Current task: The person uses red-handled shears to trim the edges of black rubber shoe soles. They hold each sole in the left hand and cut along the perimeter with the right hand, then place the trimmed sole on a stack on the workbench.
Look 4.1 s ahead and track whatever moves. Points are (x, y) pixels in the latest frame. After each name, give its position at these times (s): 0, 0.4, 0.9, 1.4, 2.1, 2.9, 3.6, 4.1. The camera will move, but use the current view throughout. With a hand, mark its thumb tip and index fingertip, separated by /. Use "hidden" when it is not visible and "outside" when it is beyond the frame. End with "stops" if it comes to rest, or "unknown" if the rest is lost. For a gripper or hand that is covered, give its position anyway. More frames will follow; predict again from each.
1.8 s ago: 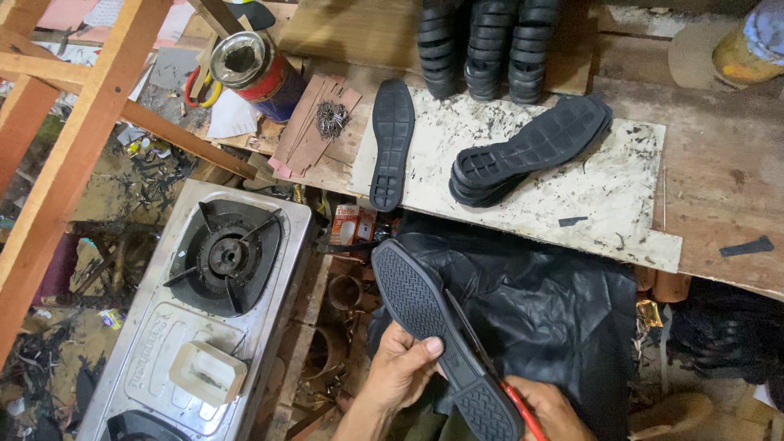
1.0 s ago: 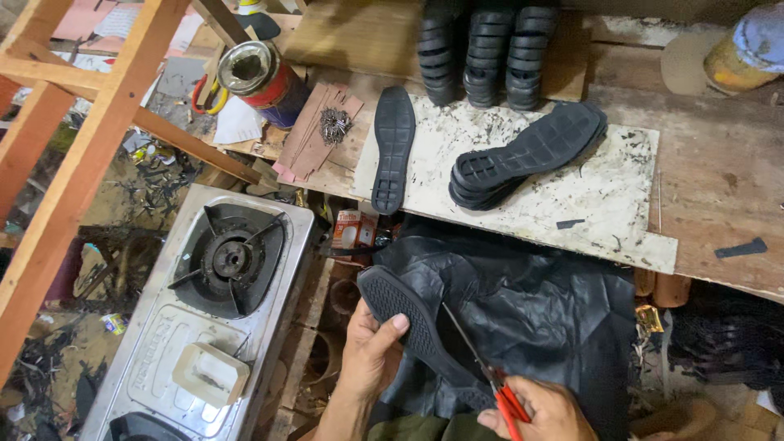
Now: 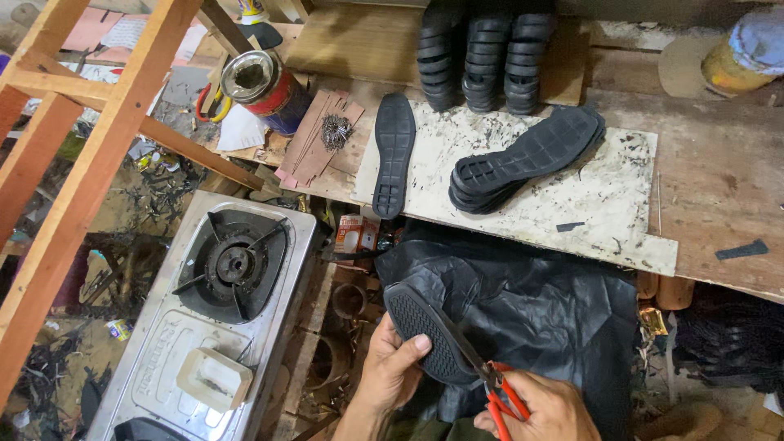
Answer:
red-handled shears: (491, 379) (493, 380) (495, 378) (494, 379) (501, 375) (506, 386) stops
black rubber shoe sole: (429, 334) (430, 338) (434, 345) (430, 340) (435, 348) (421, 361) (420, 367) (421, 369)
left hand: (425, 338)/(422, 305) (418, 337)/(420, 306) (429, 347)/(432, 317) (422, 336)/(427, 312) (433, 351)/(439, 329) (416, 366)/(424, 348) (415, 372)/(426, 354) (417, 376)/(427, 357)
right hand: (478, 417)/(489, 365) (481, 418)/(492, 364) (486, 415)/(493, 365) (488, 411)/(493, 367) (494, 409)/(498, 382) (507, 433)/(506, 369) (513, 426)/(512, 374) (513, 432)/(510, 375)

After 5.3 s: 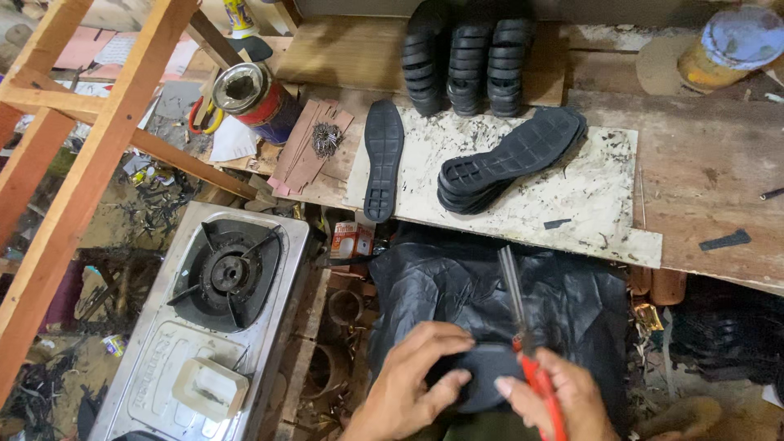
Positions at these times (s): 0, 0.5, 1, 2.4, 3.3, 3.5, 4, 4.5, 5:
red-handled shears: (524, 348) (547, 342) (497, 376) (499, 393) (501, 399) (501, 398) (495, 401) (491, 391) (498, 386)
black rubber shoe sole: (480, 375) (478, 351) (388, 311) (394, 324) (398, 326) (400, 325) (393, 321) (399, 323) (406, 318)
left hand: (466, 390)/(469, 359) (468, 388)/(482, 344) (398, 324)/(393, 301) (401, 338)/(398, 313) (407, 344)/(407, 319) (405, 343)/(403, 315) (398, 336)/(396, 313) (405, 342)/(404, 311) (411, 337)/(411, 305)
right hand: (503, 385)/(514, 380) (513, 380)/(520, 392) (493, 416)/(499, 380) (501, 439)/(503, 400) outside/(503, 405) outside/(502, 410) outside/(498, 409) (491, 436)/(496, 397) (495, 428)/(510, 409)

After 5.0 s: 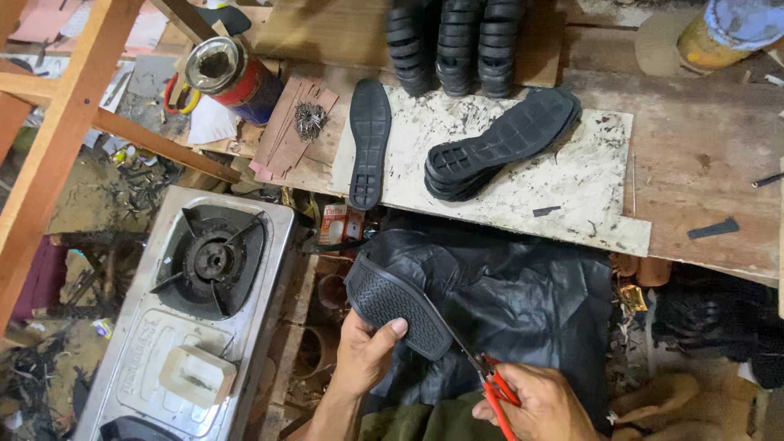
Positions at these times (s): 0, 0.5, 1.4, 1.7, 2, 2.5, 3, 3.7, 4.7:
red-handled shears: (484, 369) (502, 378) (496, 383) (501, 373) (502, 366) (511, 353) (502, 348) (506, 336) (504, 375)
black rubber shoe sole: (393, 305) (399, 290) (408, 308) (414, 303) (421, 295) (428, 291) (403, 262) (431, 275) (426, 304)
left hand: (398, 324)/(398, 292) (413, 317)/(406, 277) (422, 333)/(416, 296) (426, 324)/(423, 290) (430, 317)/(430, 282) (437, 318)/(439, 282) (415, 278)/(407, 250) (445, 300)/(440, 267) (432, 318)/(426, 279)
right hand: (480, 409)/(495, 391) (503, 426)/(513, 406) (484, 421)/(496, 395) (491, 415)/(499, 375) (487, 406)/(503, 381) (502, 395)/(518, 373) (493, 386)/(502, 345) (492, 377)/(503, 353) (499, 417)/(507, 385)

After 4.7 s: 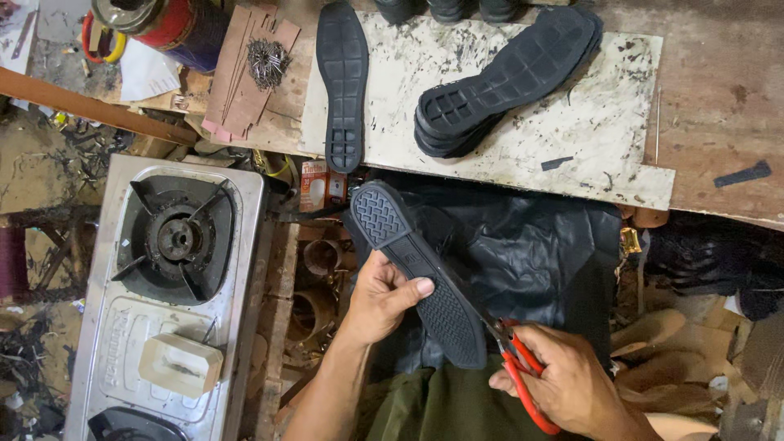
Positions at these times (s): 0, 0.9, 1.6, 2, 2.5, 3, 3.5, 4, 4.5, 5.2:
red-handled shears: (503, 336) (493, 335) (486, 327) (486, 318) (487, 308) (493, 291) (493, 306) (519, 317) (517, 334) (522, 335)
black rubber shoe sole: (420, 272) (419, 277) (428, 296) (438, 307) (446, 311) (429, 269) (414, 292) (421, 310) (418, 319) (421, 323)
left hand: (427, 286)/(419, 245) (417, 275)/(414, 242) (428, 284)/(422, 243) (437, 296)/(433, 247) (447, 306)/(448, 258) (401, 251)/(412, 232) (412, 282)/(420, 255) (415, 312)/(428, 285) (415, 330)/(425, 300) (418, 329)/(423, 294)
right hand: (499, 377)/(507, 346) (486, 367)/(490, 348) (479, 365)/(482, 332) (483, 354)/(478, 326) (482, 340)/(487, 331) (477, 339)/(494, 296) (477, 359)/(494, 306) (511, 378)/(522, 305) (519, 393)/(533, 342) (527, 388)/(536, 348)

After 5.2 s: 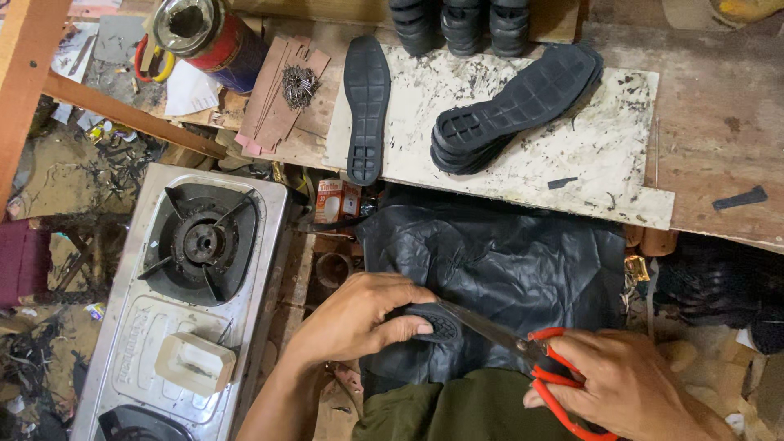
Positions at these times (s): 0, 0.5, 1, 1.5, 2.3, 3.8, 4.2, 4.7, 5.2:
red-handled shears: (529, 350) (533, 326) (512, 301) (521, 306) (537, 322) (521, 307) stops
black rubber shoe sole: (431, 328) (405, 309) (431, 331) (422, 337) (411, 360) (345, 89) (365, 99) (366, 95) (365, 88)
left hand: (429, 333)/(434, 301) (382, 300)/(427, 238) (399, 259)/(457, 294) (416, 270)/(455, 324) (426, 293)/(465, 338) (350, 141)/(314, 138) (380, 162)/(348, 147) (383, 134)/(370, 122) (373, 124)/(364, 122)
right hand: (534, 403)/(543, 364) (527, 370)/(546, 326) (500, 346)/(528, 292) (521, 355)/(544, 304) (555, 367)/(563, 311) (518, 334)/(535, 308) (522, 334)/(538, 305) (521, 336)/(533, 316) (524, 337)/(532, 316)

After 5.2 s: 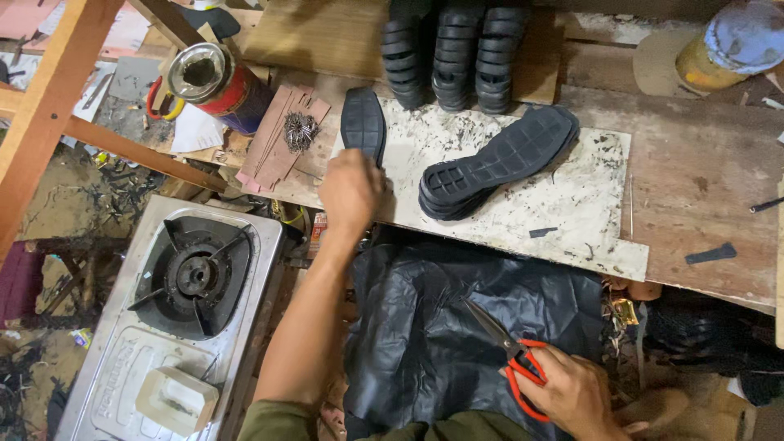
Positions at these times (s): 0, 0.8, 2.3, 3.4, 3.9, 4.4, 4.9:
black rubber shoe sole: (363, 132) (361, 155) (364, 134) (399, 341) (397, 355) (387, 362) (385, 337)
left hand: (369, 165)/(360, 163) (484, 193)/(472, 169) (380, 150)/(337, 120) (384, 338)/(402, 318) (379, 347)/(400, 329) (374, 352)/(392, 336) (367, 323)/(386, 302)
right hand: (511, 381)/(520, 359) (513, 375)/(520, 356) (509, 370)/(519, 349) (494, 381)/(519, 334) (505, 398)/(529, 345) (530, 404)/(542, 347) (528, 393)/(541, 358)

